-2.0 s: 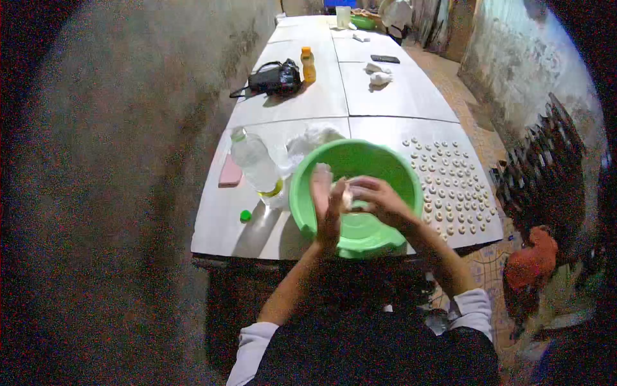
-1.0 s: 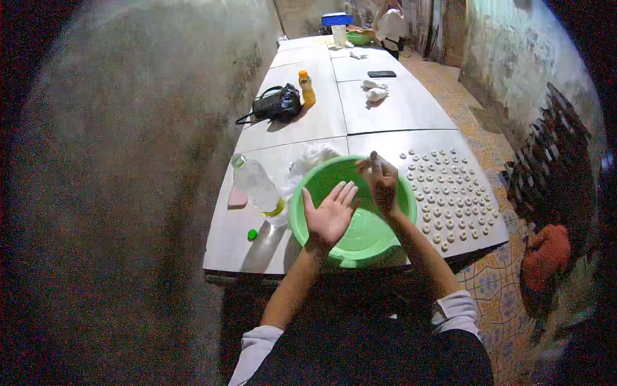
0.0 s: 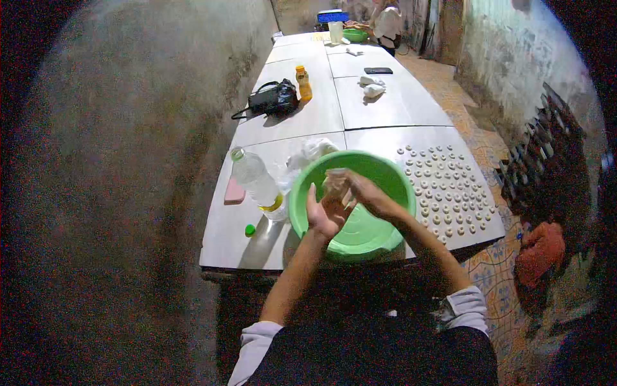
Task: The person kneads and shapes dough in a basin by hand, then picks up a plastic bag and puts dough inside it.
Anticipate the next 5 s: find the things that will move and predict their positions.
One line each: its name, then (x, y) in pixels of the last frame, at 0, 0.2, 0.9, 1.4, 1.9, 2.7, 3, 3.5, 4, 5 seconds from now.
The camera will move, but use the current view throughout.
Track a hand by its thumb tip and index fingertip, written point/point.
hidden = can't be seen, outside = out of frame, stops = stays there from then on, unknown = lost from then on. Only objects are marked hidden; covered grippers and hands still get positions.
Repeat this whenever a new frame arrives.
white dough lump: (336, 185) (330, 196) hidden hidden hidden (342, 186) (341, 189) (339, 186) (337, 195) (345, 184)
left hand: (314, 181)/(337, 177) (315, 187)/(333, 182) (339, 177)/(359, 167) (333, 182)/(366, 177) (333, 184)/(363, 180) (345, 190)/(347, 182) (328, 185)/(332, 186) (328, 186)/(337, 183) (343, 197)/(341, 190) (333, 188)/(346, 185)
right hand: (348, 173)/(335, 173) (343, 180)/(332, 171) (316, 173)/(326, 141) (316, 175)/(339, 151) (315, 173)/(321, 150) (350, 186)/(351, 175) (357, 184)/(356, 174) (351, 192)/(345, 178) (347, 207)/(349, 181) (337, 208)/(340, 179)

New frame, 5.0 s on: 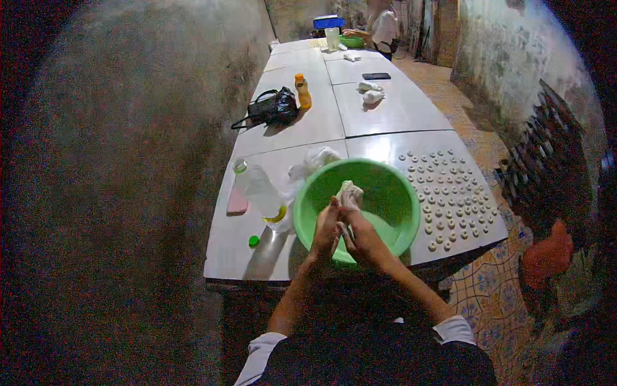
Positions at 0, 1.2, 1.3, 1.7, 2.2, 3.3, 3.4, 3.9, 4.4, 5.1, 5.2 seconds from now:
white dough lump: (350, 194) (361, 208) (362, 202) (341, 202) (347, 211) (344, 195) (347, 197) (345, 205) (352, 207) (359, 213) (361, 210)
left hand: (337, 198)/(350, 194) (331, 208)/(336, 207) (330, 205)/(333, 202) (333, 201)/(343, 196) (348, 215)/(346, 203) (334, 199)/(338, 192) (335, 199)/(342, 192) (335, 208)/(337, 199) (344, 214)/(342, 203) (320, 222)/(308, 204) (318, 222)/(305, 204)
right hand: (342, 219)/(345, 189) (385, 203)/(380, 193) (386, 196)/(383, 182) (357, 217)/(352, 191) (353, 220)/(353, 202) (347, 215)/(349, 189) (343, 217)/(342, 194) (347, 209)/(346, 190) (363, 204)/(355, 194) (373, 229)/(360, 216) (366, 213)/(362, 200)

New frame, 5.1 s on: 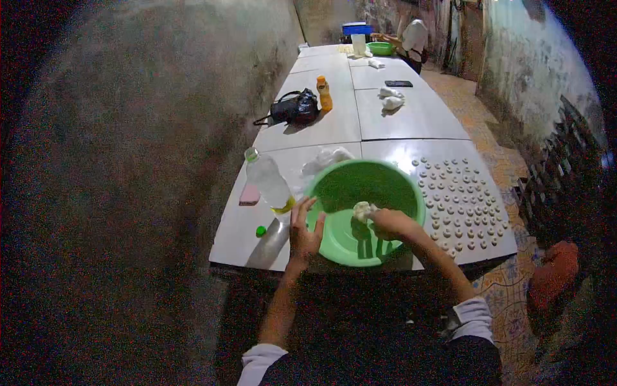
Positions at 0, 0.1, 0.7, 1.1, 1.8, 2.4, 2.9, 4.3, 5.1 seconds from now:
white dough lump: (363, 211) (366, 208) (358, 206) (359, 200) (359, 186) (360, 228) (359, 229) (356, 224) (361, 182)
green plastic basin: (365, 212) (365, 212) (361, 210) (355, 206) stops
left hand: (322, 214)/(312, 196) (320, 214)/(309, 195) (318, 223)/(309, 212) (314, 225)/(302, 212) (314, 222)/(301, 210) (316, 222)/(305, 210) (316, 221)/(303, 208) (313, 223)/(300, 209) (308, 221)/(291, 206)
right hand: (376, 228)/(365, 214) (370, 212)/(368, 199) (360, 209)/(347, 193) (326, 230)/(325, 229) (361, 179)/(347, 166) (358, 220)/(365, 218) (357, 215)/(355, 217) (353, 213)/(345, 201) (359, 180)/(354, 173)

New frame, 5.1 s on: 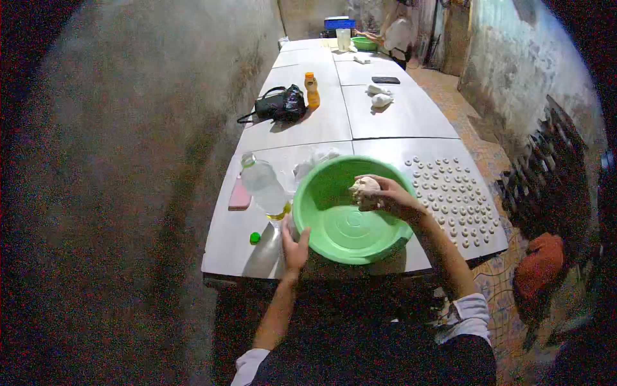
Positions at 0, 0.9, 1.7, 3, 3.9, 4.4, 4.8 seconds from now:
white dough lump: (365, 189) (347, 198) (342, 196) (356, 206) (348, 210) (351, 212) (361, 204)
left hand: (307, 227)/(288, 212) (344, 200)/(346, 195) (337, 199)/(338, 193) (331, 209)/(333, 205) (340, 211)/(343, 205) (329, 208)/(332, 205) (339, 207)/(339, 203)
right hand: (365, 187)/(358, 179) (354, 209)/(354, 188) (348, 209)/(354, 183) (382, 201)/(377, 190) (350, 221)/(346, 197) (370, 210)/(364, 197) (377, 202)/(373, 190)

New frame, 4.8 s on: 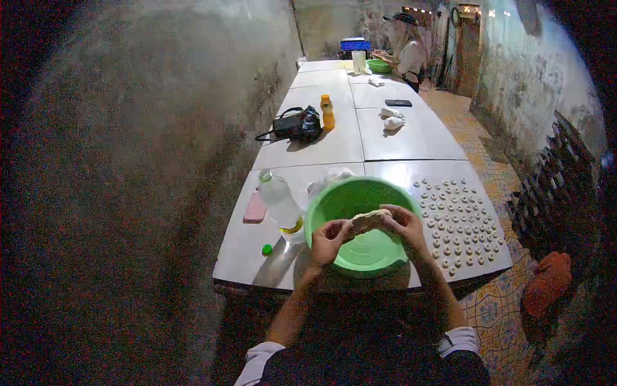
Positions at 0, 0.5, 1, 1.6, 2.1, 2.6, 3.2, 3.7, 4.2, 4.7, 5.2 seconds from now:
white dough lump: (368, 221) (353, 220) (355, 227) (358, 206) (350, 214) (334, 231) (342, 241) (366, 213) (363, 228) (364, 255) (364, 255)
left hand: (348, 223)/(349, 219) (355, 225)/(352, 214) (347, 227)/(350, 221) (338, 214)/(346, 211) (357, 219)/(358, 210) (334, 227)/(329, 209) (325, 225)/(322, 206) (324, 245)/(316, 232) (325, 245)/(319, 234) (321, 244)/(316, 230) (316, 241)/(310, 229)
right hand: (383, 219)/(380, 208) (365, 235)/(365, 207) (364, 231)/(362, 216) (372, 210)/(374, 193) (370, 205)/(368, 190) (336, 230)/(335, 226) (345, 240)/(339, 237) (365, 220)/(363, 214) (366, 235)/(364, 231) (368, 224)/(366, 214) (333, 206)/(337, 203)

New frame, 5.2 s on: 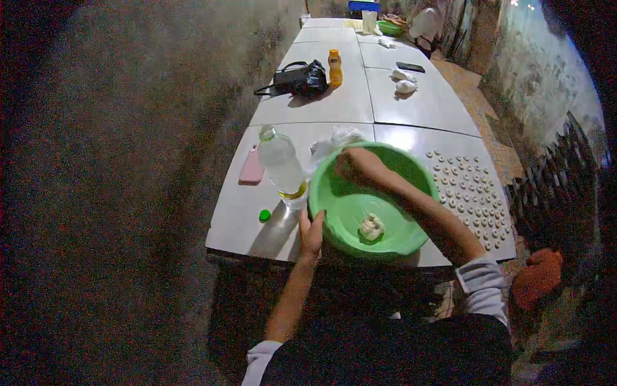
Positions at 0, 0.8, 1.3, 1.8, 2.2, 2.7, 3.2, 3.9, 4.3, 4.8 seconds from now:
translucent white plastic bag: (330, 145) (322, 126) (315, 105) (343, 131) (359, 145) (350, 172) (350, 186) (346, 199) (337, 203) (339, 204)
left hand: (321, 210)/(314, 196) (302, 206)/(294, 192) (321, 189)/(306, 173) (377, 171)/(346, 138) (366, 171)/(362, 163) (342, 209)/(344, 188) (331, 202)/(333, 198) (329, 204)/(326, 203) stops
right hand: (342, 172)/(347, 168) (328, 106)/(328, 108) (326, 72)/(325, 75) (352, 75)/(351, 78) (397, 103)/(394, 104) (395, 155)/(390, 154) (394, 174)/(389, 160) (392, 181)/(388, 175) (388, 184)/(384, 181) (386, 178)/(383, 174)

